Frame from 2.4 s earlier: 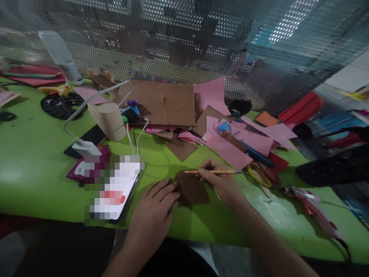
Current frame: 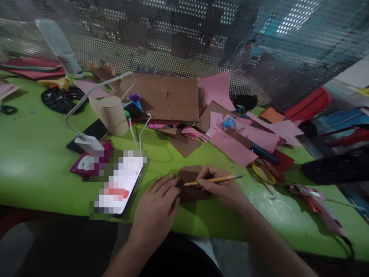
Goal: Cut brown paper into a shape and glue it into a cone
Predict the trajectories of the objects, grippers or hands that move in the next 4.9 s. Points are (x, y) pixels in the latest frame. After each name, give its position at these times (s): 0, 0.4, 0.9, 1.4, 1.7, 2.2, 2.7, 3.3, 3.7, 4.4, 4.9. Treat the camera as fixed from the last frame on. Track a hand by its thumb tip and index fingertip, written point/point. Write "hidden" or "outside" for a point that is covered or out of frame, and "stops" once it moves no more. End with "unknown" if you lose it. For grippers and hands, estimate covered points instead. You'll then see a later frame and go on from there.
yellow pencil: (213, 181) (218, 194) (216, 176) (209, 177) (221, 178) (233, 179) (233, 181) (209, 182) (231, 182) (235, 185) (211, 186)
left hand: (175, 195)/(184, 193) (174, 197)/(183, 193) (177, 196)/(188, 187) (176, 196)/(188, 187) (176, 196)/(187, 188) (175, 196)/(187, 188) (176, 196)/(188, 188) (177, 196)/(188, 187) (176, 196)/(188, 188) (178, 199)/(189, 194) (182, 199)/(193, 192)
right hand: (197, 180)/(201, 184) (201, 195)/(204, 200) (200, 172)/(201, 175) (195, 173)/(195, 174) (206, 171)/(207, 175) (217, 170)/(218, 176) (215, 170)/(216, 176) (194, 178)/(194, 180) (214, 174)/(215, 180) (217, 174)/(218, 180) (194, 181)/(194, 184)

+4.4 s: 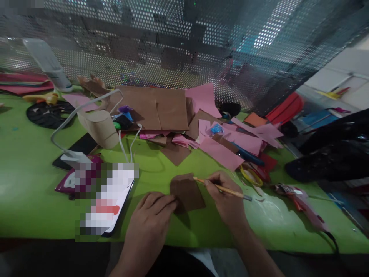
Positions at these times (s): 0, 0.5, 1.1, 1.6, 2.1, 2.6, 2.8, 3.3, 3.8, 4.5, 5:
yellow pencil: (223, 189) (200, 193) (225, 191) (205, 197) (211, 196) (228, 198) (205, 202) (203, 204) (224, 199) (226, 199) (206, 210)
left hand: (170, 209)/(180, 202) (174, 209)/(184, 201) (173, 210)/(181, 202) (171, 210)/(182, 201) (172, 209)/(182, 202) (173, 211)/(181, 205) (172, 214)/(181, 208) (173, 216)/(181, 212) (173, 216)/(180, 211) (179, 230)/(184, 213) (179, 233)/(183, 214)
right hand: (206, 180)/(207, 186) (185, 189)/(185, 192) (210, 183)/(211, 190) (189, 192)/(190, 196) (195, 189)/(196, 195) (209, 186)/(210, 192) (191, 198)/(191, 201) (186, 201)/(187, 203) (206, 189)/(208, 196) (209, 188)/(210, 194) (189, 207)/(191, 210)

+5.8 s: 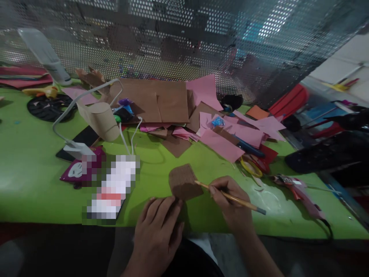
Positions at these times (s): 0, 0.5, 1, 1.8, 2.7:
yellow pencil: (230, 197) (210, 203) (211, 201) (231, 201) (213, 204)
right hand: (210, 186)/(211, 191) (193, 197)/(194, 202) (193, 195)/(194, 200) (211, 190)/(212, 196) (195, 199)/(195, 203)

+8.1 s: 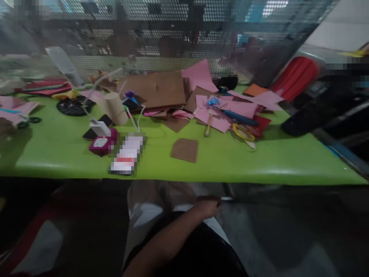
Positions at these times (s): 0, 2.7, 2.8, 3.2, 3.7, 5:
black power cord with plug: hidden (3, 240) (20, 224) (102, 181) (146, 162) (149, 136)
smartphone with lit screen: (127, 154) (127, 154) (127, 154) (127, 154) (127, 154) (154, 149)
left hand: (223, 210)/(221, 206) (38, 178)/(50, 171) (51, 169)/(59, 162) (114, 151)/(111, 146) (143, 146)/(142, 139) (162, 163)/(142, 141)

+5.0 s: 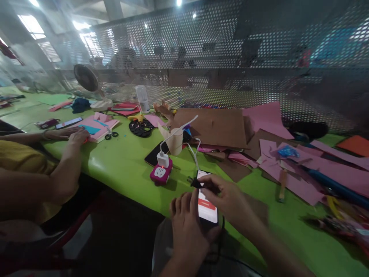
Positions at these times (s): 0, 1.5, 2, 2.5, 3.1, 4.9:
pink hot glue gun: (352, 230) (352, 230) (352, 230) (352, 230) (352, 230) outside
black power cord with plug: (210, 191) (192, 207) (215, 232) (256, 276) (249, 147) (279, 165)
left hand: (216, 224)/(198, 189) (160, 180)/(156, 166) unknown
right hand: (203, 188)/(197, 182) (187, 190)/(184, 182) unknown

